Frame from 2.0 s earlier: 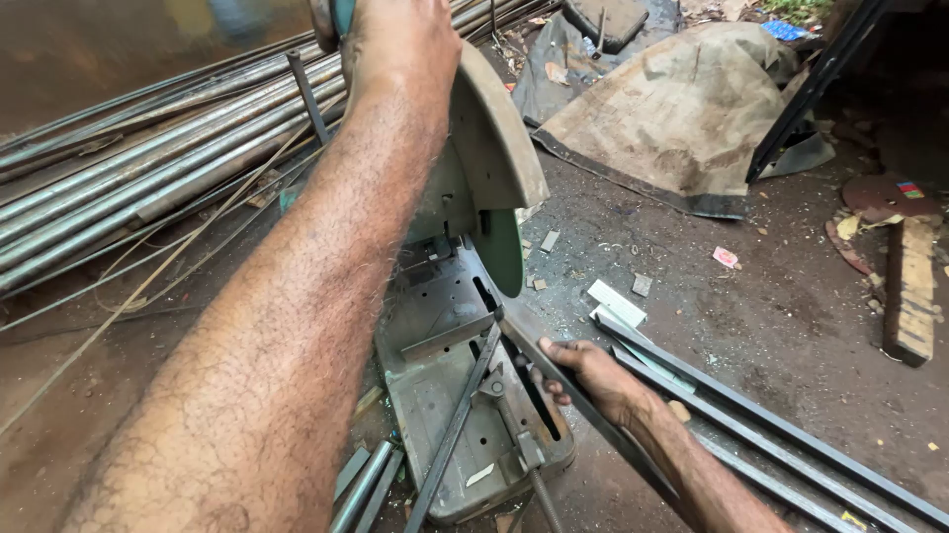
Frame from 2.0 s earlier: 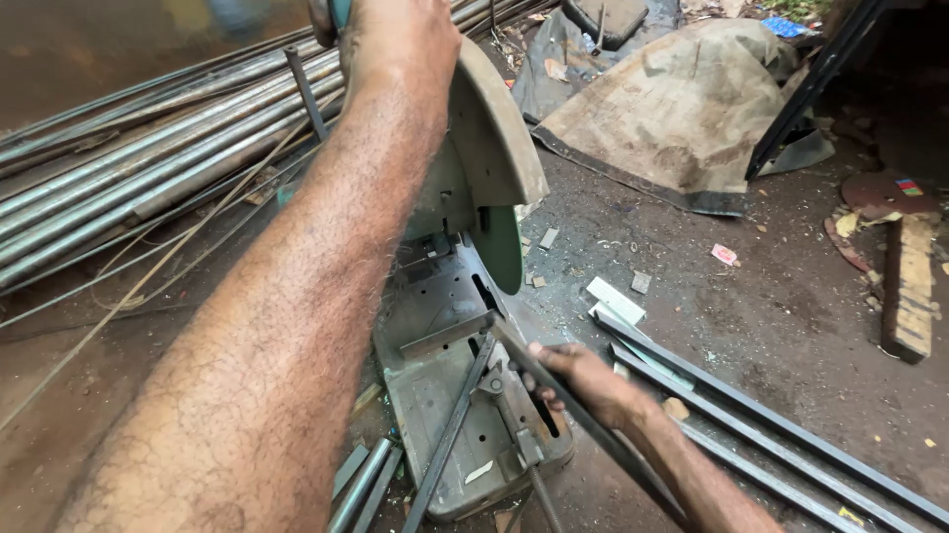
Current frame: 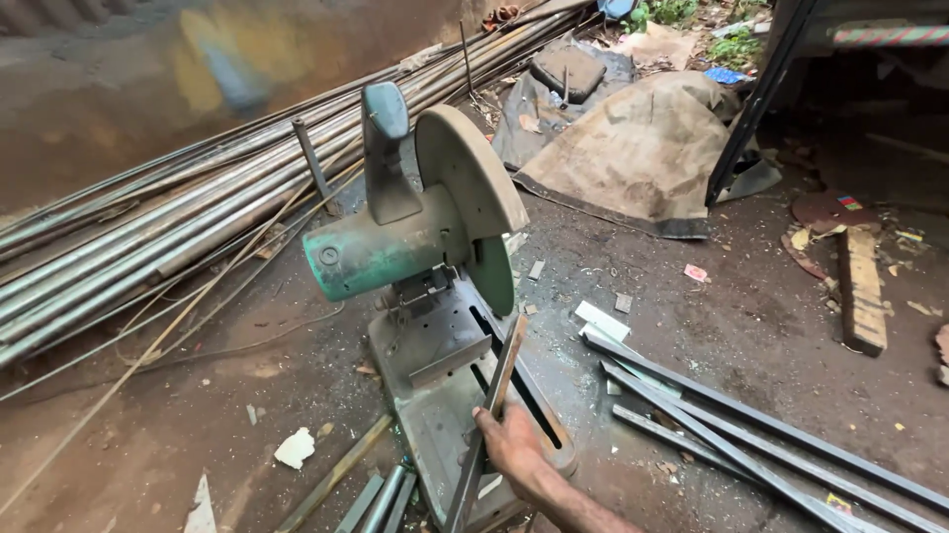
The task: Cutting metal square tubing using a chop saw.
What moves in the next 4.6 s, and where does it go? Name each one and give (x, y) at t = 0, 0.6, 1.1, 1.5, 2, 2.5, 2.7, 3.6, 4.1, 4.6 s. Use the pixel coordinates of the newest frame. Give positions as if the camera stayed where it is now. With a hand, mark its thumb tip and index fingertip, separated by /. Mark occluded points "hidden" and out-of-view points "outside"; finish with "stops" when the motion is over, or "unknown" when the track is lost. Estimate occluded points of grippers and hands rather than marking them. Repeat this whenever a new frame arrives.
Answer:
green chop saw head with handle: (423, 215) (440, 216) (448, 218) (457, 213) (461, 214) (461, 216) (459, 215) (459, 215) (447, 221) (451, 218)
long square steel tube: (485, 426) (490, 421) (487, 422) (480, 428) (469, 423) (469, 416) (471, 415) (484, 434) (493, 427) (480, 428)
right hand: (475, 409)/(482, 410) (477, 416)/(481, 420) (472, 418)/(478, 422) (469, 421)/(476, 421) (458, 420)/(467, 417) (459, 416)/(467, 414) (458, 414)/(461, 415) (475, 426)/(485, 425) (479, 417)/(478, 427) (462, 422)/(461, 429)

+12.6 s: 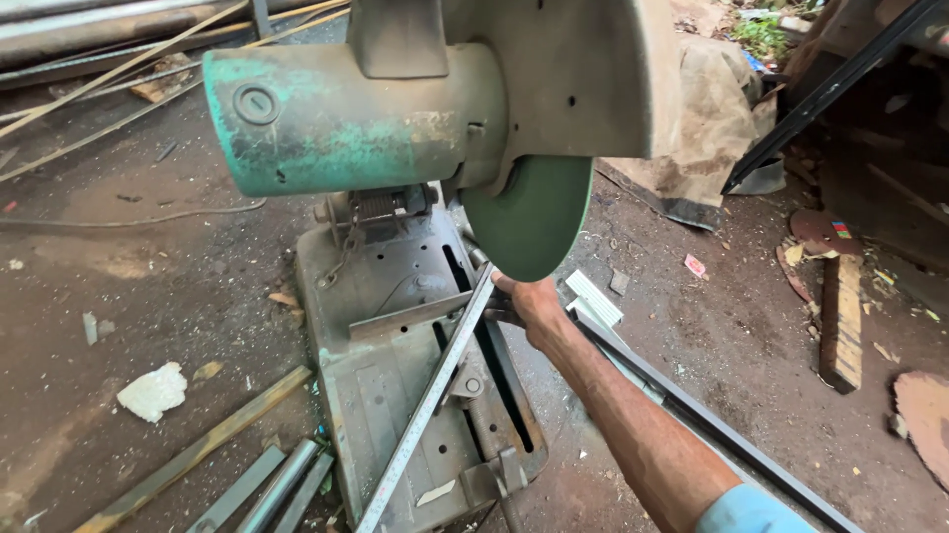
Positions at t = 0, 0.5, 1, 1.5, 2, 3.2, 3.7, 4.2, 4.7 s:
steel tape measure: (420, 412) outside outside outside outside outside outside outside outside
flat white chalk piece: (434, 493) (434, 493) outside outside outside outside outside outside outside
right hand: (495, 275)/(495, 278) (476, 443)/(462, 425) outside outside outside outside outside outside outside

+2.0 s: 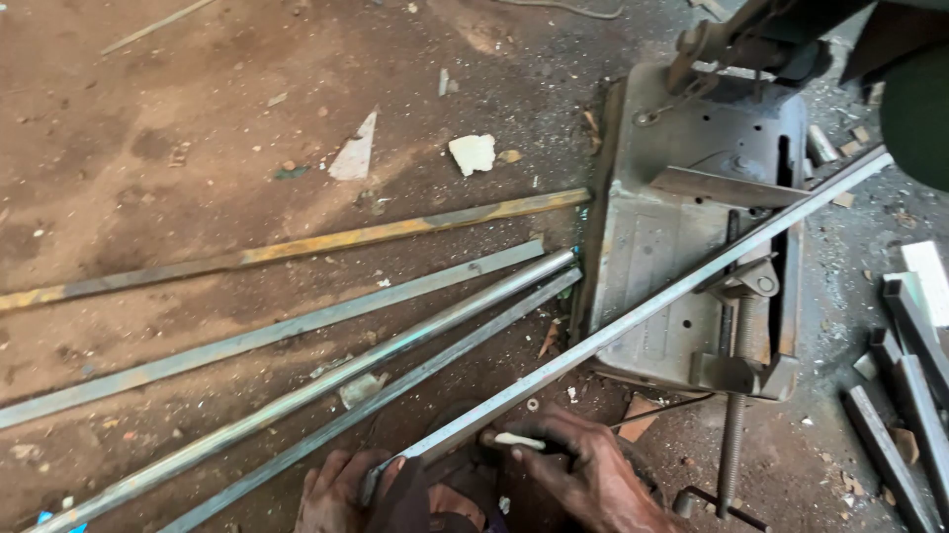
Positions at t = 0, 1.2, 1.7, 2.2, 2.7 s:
flat white chalk piece: (519, 440) (465, 432) (468, 431) (472, 431) (462, 431)
right hand: (523, 459)/(510, 427) (455, 446)/(458, 429) (482, 454)/(477, 446) (463, 450)/(459, 437) (454, 444)/(454, 428)

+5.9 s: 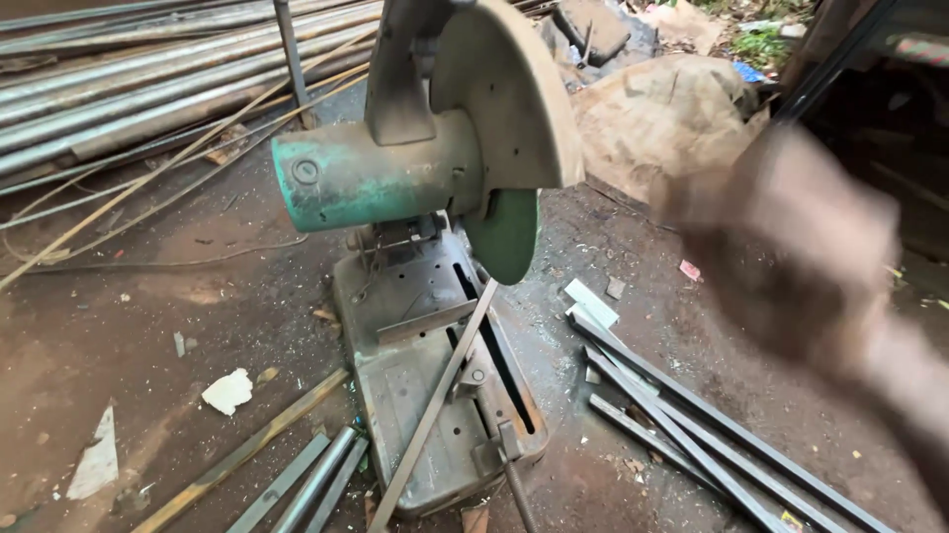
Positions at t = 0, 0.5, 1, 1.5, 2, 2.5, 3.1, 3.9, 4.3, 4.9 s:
green chop saw head with handle: (442, 155) (447, 177) (451, 191) (439, 254) (437, 256) (434, 259) (433, 262) (443, 263) (445, 257) (451, 261)
long square steel tube: (434, 403) (448, 389) (460, 378) (449, 389) (449, 388) (447, 389) (448, 387) (442, 407) (438, 411) (444, 401)

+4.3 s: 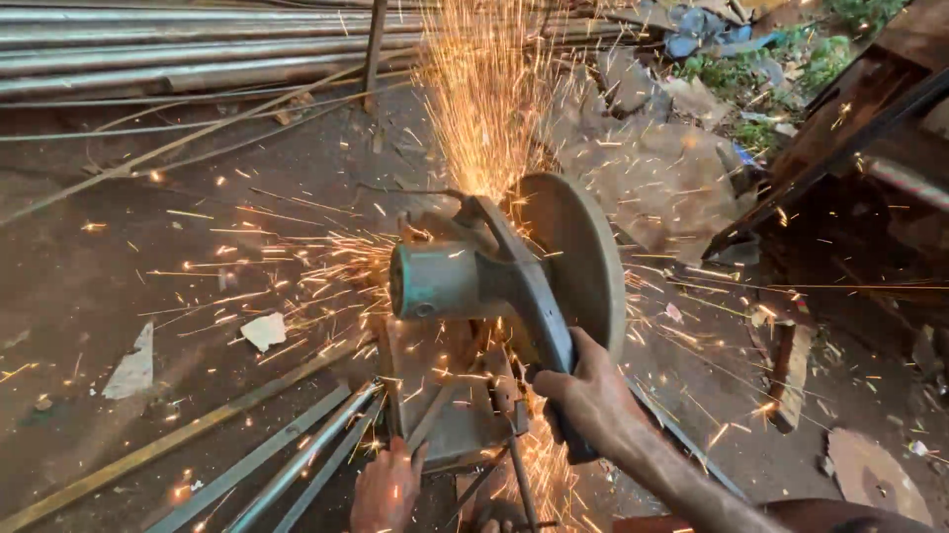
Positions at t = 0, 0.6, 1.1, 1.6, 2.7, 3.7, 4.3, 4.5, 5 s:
green chop saw head with handle: (512, 281) (514, 285) (523, 289) (517, 291) (662, 186) (588, 176) (600, 190) (605, 183) (618, 184)
long square steel tube: (433, 412) (439, 403) (440, 401) (434, 401) (471, 359) stops
short square steel tube: hidden hidden (619, 167) (619, 167) hidden hidden (608, 387) (600, 381) (592, 383)
left hand: (424, 449)/(398, 455) (423, 446)/(397, 457) (422, 448)/(395, 459) (419, 447)/(391, 453) (676, 131)/(660, 87) (583, 97)/(578, 79) (590, 120)/(575, 106) (578, 116)/(572, 101) (579, 139)/(577, 129)
right hand: (537, 379)/(547, 358) (537, 392)/(551, 358) (540, 403)/(563, 358) (531, 417)/(544, 381) (559, 302)/(549, 278) unknown

